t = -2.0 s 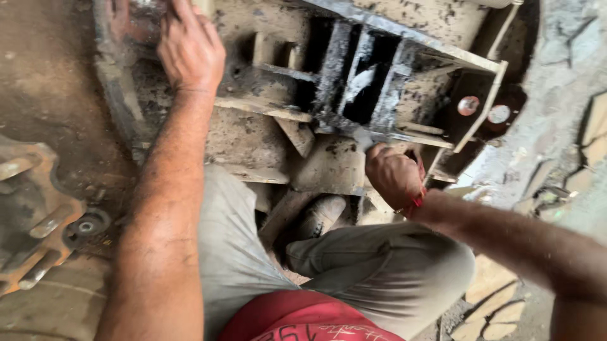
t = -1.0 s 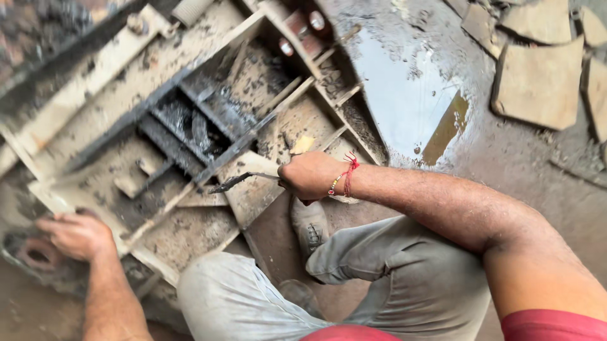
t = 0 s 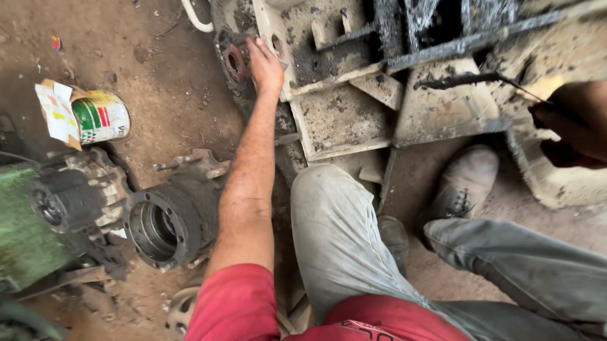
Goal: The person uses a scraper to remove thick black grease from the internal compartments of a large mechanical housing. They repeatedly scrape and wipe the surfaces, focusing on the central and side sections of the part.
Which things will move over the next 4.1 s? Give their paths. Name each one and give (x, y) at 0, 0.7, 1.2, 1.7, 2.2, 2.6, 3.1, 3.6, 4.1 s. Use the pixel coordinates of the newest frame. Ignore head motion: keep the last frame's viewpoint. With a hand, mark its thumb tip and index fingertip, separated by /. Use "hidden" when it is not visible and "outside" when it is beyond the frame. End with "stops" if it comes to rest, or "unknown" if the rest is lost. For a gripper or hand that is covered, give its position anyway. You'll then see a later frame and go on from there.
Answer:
metal scraper blade: (493, 80) (504, 98) (511, 112) (524, 110) outside outside outside outside outside
dark red rag: (564, 152) (566, 143) (568, 137) (588, 181) outside outside outside outside outside
small dark greasy cloth: hidden hidden hidden (276, 42) (287, 50) (285, 53) (288, 51) stops
left hand: (258, 37)/(246, 33) (243, 28)/(240, 24) (253, 39)/(241, 39) (263, 21)/(258, 29) (269, 38)/(261, 37) (268, 51)/(267, 52) (269, 49)/(264, 44) stops

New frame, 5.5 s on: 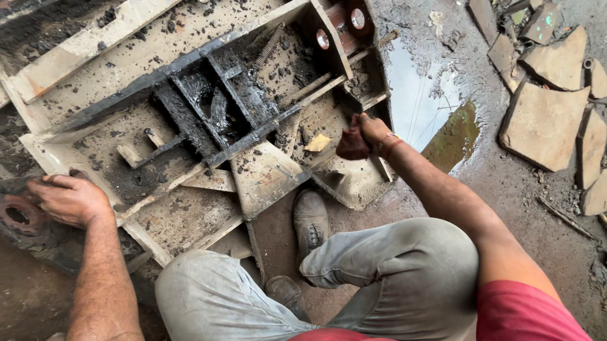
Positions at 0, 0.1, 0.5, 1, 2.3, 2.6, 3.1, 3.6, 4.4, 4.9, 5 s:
metal scraper blade: (354, 103) (353, 104) (364, 101) (367, 97) (396, 92) (375, 103) (370, 34) (347, 67) (363, 65) (363, 65) (353, 68)
dark red rag: (352, 142) (347, 145) (370, 144) hidden (378, 145) (374, 153) (370, 66) hidden hidden hidden hidden
small dark greasy cloth: (78, 175) (79, 175) (81, 177) (84, 173) (34, 173) (289, 148) (303, 154) (305, 157) stops
left hand: (48, 180)/(31, 178) (49, 182)/(29, 178) (55, 184)/(37, 181) (58, 180)/(38, 179) (37, 167)/(22, 167) (296, 145)/(291, 136) (308, 150)/(303, 144) (309, 152)/(302, 149) stops
right hand: (364, 114)/(355, 128) (349, 117)/(347, 131) (374, 119)/(379, 119) (381, 114)/(388, 107) (384, 134)/(382, 125) (371, 123)/(370, 128) (373, 59)/(376, 50) (356, 68)/(355, 79) (361, 83)/(367, 71) (364, 81)/(370, 67) (358, 84)/(360, 68)

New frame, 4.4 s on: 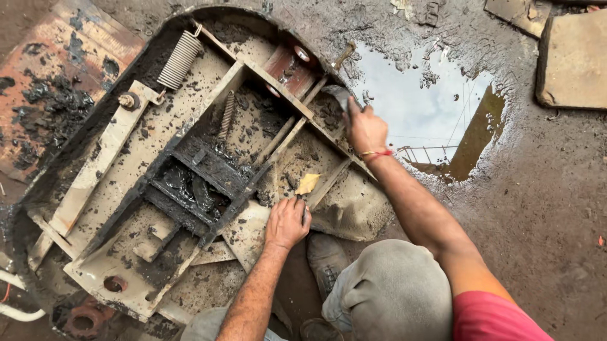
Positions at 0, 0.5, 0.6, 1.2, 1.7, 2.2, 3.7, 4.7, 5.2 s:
metal scraper blade: (341, 97) (338, 99) (328, 106) (350, 98) (352, 103) (346, 85) (280, 53) (331, 145) (347, 166)
dark red rag: hidden hidden hidden hidden hidden hidden (320, 70) (365, 187) (380, 210)
small dark greasy cloth: (304, 214) (307, 213) (307, 213) (310, 213) (313, 217) (311, 217) (321, 221) (251, 236) (211, 245)
left hand: (307, 209)/(301, 206) (309, 207)/(302, 207) (308, 207)/(302, 205) (312, 208)/(306, 206) (313, 211)/(307, 209) (310, 212)/(305, 208) (322, 218)/(312, 212) (293, 225)/(291, 222) (224, 244)/(213, 241)
right hand: (345, 115)/(349, 100) (345, 114)/(348, 97) (338, 121)/(337, 103) (357, 115)/(361, 113) (351, 119)/(359, 105) (360, 105)/(358, 90) (305, 63)/(316, 68) (354, 177)/(357, 174) (372, 219)/(363, 203)

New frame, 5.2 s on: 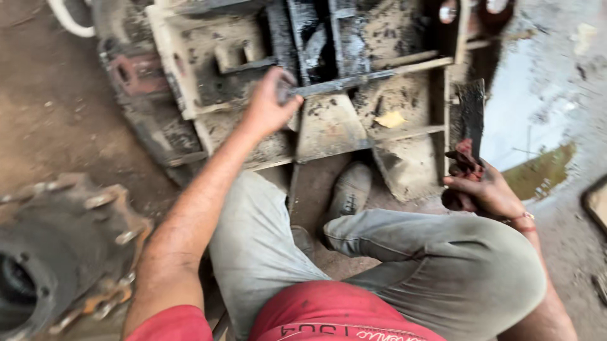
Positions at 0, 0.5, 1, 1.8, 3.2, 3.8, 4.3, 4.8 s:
metal scraper blade: (471, 118) (465, 111) (518, 140) (529, 208) (434, 99) (391, 131) (439, 109) (476, 98)
dark red rag: (462, 175) (463, 166) (527, 183) (506, 262) hidden hidden hidden hidden
small dark greasy cloth: (285, 88) hidden hidden (422, 254) (448, 215) (448, 223) (457, 221) (441, 227)
yellow leaf: (390, 119) (390, 119) (390, 119) (390, 119) (390, 119) (360, 130) (358, 124) (358, 124)
left hand: (298, 97)/(289, 86) (365, 149)/(368, 138) (377, 147)/(380, 137) (438, 275)/(427, 246) (458, 225)/(447, 212) (451, 226)/(441, 215) (461, 225)/(451, 214) (449, 229)/(440, 219)
right hand: (450, 177)/(447, 159) (453, 153)/(453, 148) (508, 186)/(513, 168) (501, 252)/(501, 255) (455, 114)/(452, 100) (419, 142)/(418, 135) (441, 121)/(440, 122) (486, 121)/(468, 136)

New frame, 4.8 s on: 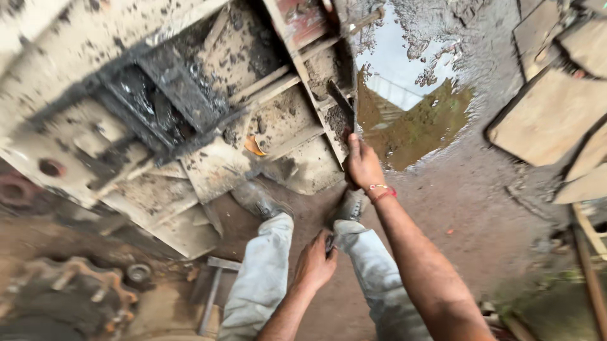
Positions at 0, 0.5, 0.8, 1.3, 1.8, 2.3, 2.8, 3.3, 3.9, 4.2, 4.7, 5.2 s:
metal scraper blade: (344, 106) (370, 113) (386, 140) (376, 119) (305, 16) outside (318, 1) (287, 110) (229, 100) (231, 88) (209, 60) (221, 64)
dark red rag: hidden (361, 174) (365, 192) (372, 177) (318, 58) (333, 54) (334, 72) (312, 169) (250, 148) (254, 147) (256, 138) (258, 128)
small dark greasy cloth: (329, 245) (349, 243) (350, 247) (364, 250) (346, 239) (345, 237) (347, 248) (347, 249) (332, 247) (333, 252) (334, 245) (332, 243)
left hand: (335, 247)/(330, 236) (355, 250)/(352, 237) (352, 254)/(350, 240) (367, 261)/(362, 244) (350, 249)/(344, 237) (349, 246)/(345, 234) (349, 258)/(344, 245) (347, 260)/(343, 247) (331, 256)/(330, 243) (332, 256)/(331, 233) (333, 256)/(330, 242) (331, 254)/(328, 242)
right hand: (352, 136)/(350, 144) (377, 149)/(356, 152) (381, 170)/(362, 174) (376, 157)/(374, 159) (314, 37)/(306, 49) (330, 21)/(326, 20) (330, 45)/(324, 47) (305, 148)/(313, 142) (255, 134)/(262, 125) (248, 120)/(255, 120) (232, 74)/(243, 76) (244, 82)/(255, 87)

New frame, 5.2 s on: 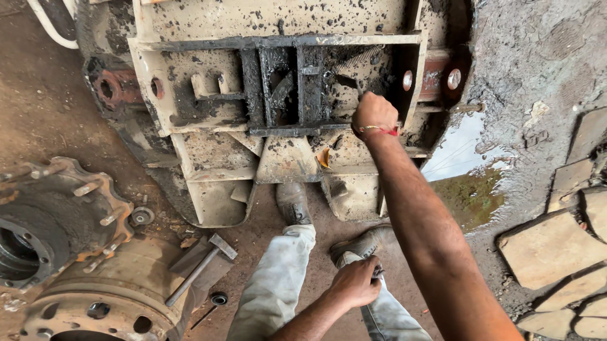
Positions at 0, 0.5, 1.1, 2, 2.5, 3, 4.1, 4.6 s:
metal scraper blade: (350, 83) (346, 92) (350, 85) (352, 87) (344, 99) (341, 86) (358, 113) (350, 93)
dark red rag: (348, 146) (353, 139) hidden hidden hidden (380, 122) hidden hidden
right hand: (361, 107)/(365, 114) (362, 117)/(365, 121) (355, 107)/(362, 100) (354, 111)/(363, 112) (351, 119)/(361, 106) (361, 110)/(359, 84) (378, 135)/(374, 107) (379, 117)/(358, 95)

